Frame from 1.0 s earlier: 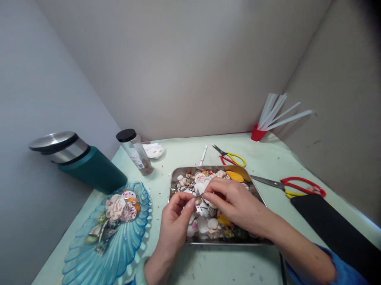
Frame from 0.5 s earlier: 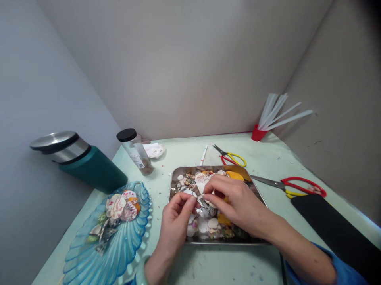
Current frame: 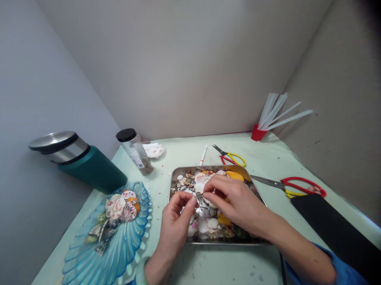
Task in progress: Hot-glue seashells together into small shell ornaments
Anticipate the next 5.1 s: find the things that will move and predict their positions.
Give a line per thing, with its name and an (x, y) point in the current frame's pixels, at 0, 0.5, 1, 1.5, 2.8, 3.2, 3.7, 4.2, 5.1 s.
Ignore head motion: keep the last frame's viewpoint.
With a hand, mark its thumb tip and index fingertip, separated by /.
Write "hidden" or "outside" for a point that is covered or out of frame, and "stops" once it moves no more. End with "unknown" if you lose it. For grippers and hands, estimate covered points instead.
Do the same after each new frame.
yellow hot glue gun: (226, 219) (226, 219) (226, 219) (226, 219) (226, 219) (226, 219) (228, 215) (230, 210) (246, 184)
small brown spiral shell ornament: (200, 199) (200, 201) (199, 202) (200, 201) (200, 191) (126, 214) (118, 210) hidden hidden
left hand: (195, 198)/(195, 202) (195, 198)/(195, 199) (193, 197)/(194, 200) (197, 198)/(196, 200) (197, 209)/(205, 208) (211, 231)/(212, 202) (211, 234)/(214, 206) (191, 204)/(197, 202) (192, 202)/(196, 204)
right hand: (207, 193)/(209, 198) (207, 193)/(209, 201) (207, 193)/(207, 201) (208, 194)/(209, 202) (205, 185)/(204, 190) (134, 205)/(133, 211) (123, 207)/(124, 210) (227, 197)/(224, 197) (254, 196)/(241, 185)

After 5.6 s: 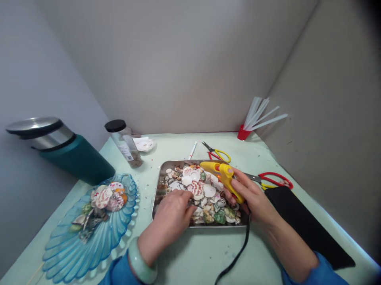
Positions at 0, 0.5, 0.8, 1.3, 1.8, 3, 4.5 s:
left hand: (193, 206)/(193, 203) (180, 179)/(184, 176) (184, 174)/(182, 168) (189, 169)/(194, 167) unknown
right hand: (231, 178)/(223, 167) (234, 178)/(227, 168) (234, 180)/(227, 170) stops

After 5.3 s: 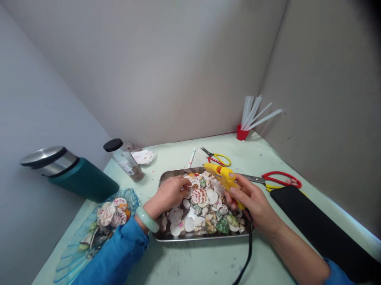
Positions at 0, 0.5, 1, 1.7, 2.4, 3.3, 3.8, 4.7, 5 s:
left hand: (187, 190)/(190, 189) (192, 183)/(191, 185) (192, 185)/(192, 186) (188, 190)/(191, 189) (167, 185)/(171, 190) (170, 194)/(169, 196) (187, 185)/(187, 188) (187, 182)/(190, 183) (184, 187)/(186, 189)

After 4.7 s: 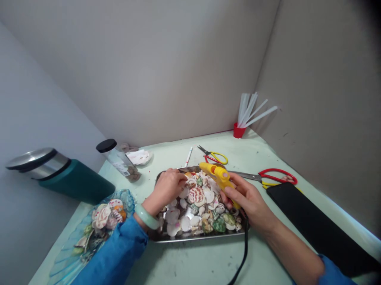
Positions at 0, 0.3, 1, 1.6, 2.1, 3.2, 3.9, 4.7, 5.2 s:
yellow hot glue gun: (220, 177) (220, 177) (219, 176) (205, 197) (202, 201) (212, 184) (224, 172) (210, 186) (210, 185)
tiny pale seashell: hidden hidden hidden hidden hidden hidden (174, 184) (191, 211) (191, 207)
left hand: (184, 181)/(187, 183) (180, 187)/(183, 189) (184, 184)/(188, 187) (155, 186)/(158, 188) (124, 175)/(124, 183) (176, 182)/(176, 186) (176, 183)/(174, 183) (195, 212)/(193, 207) (192, 208)/(192, 209)
right hand: (224, 187)/(219, 176) (224, 186)/(219, 176) (224, 186)/(219, 176) (212, 206)/(207, 188) (214, 209)/(209, 198) (219, 193)/(214, 179) (229, 191)/(223, 180) (196, 201)/(198, 199) (197, 200)/(198, 192)

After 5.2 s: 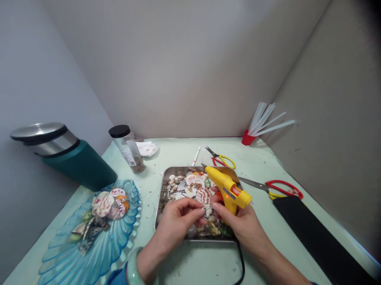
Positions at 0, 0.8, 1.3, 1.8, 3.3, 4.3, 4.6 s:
yellow hot glue gun: (227, 188) (226, 208) (224, 211) (224, 211) (232, 204) (225, 208) (225, 208)
tiny pale seashell: (205, 208) (189, 194) stops
left hand: (206, 209)/(205, 210) (191, 194)/(189, 194) stops
right hand: (213, 202)/(212, 194) (216, 221)/(219, 218) (217, 223)/(217, 220) (217, 222)/(216, 219) (222, 215)/(218, 208) (216, 220)/(215, 217) (216, 220)/(218, 221)

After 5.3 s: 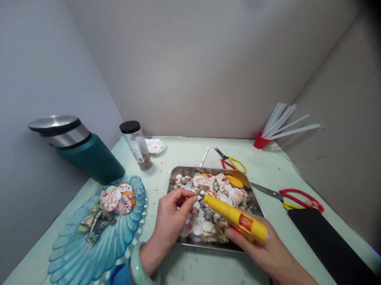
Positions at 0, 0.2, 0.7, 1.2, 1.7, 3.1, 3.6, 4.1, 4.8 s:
yellow hot glue gun: (235, 218) (235, 216) (237, 214) (237, 214) (237, 213) (233, 219) (233, 219) (234, 219) (224, 209)
right hand: (226, 227)/(232, 232) (226, 227)/(231, 231) (226, 226)/(230, 229) (227, 226)/(231, 229) (228, 225)/(231, 228) (225, 229)/(230, 234) (226, 230)/(229, 234) (227, 230)/(231, 233) (229, 220)/(231, 206)

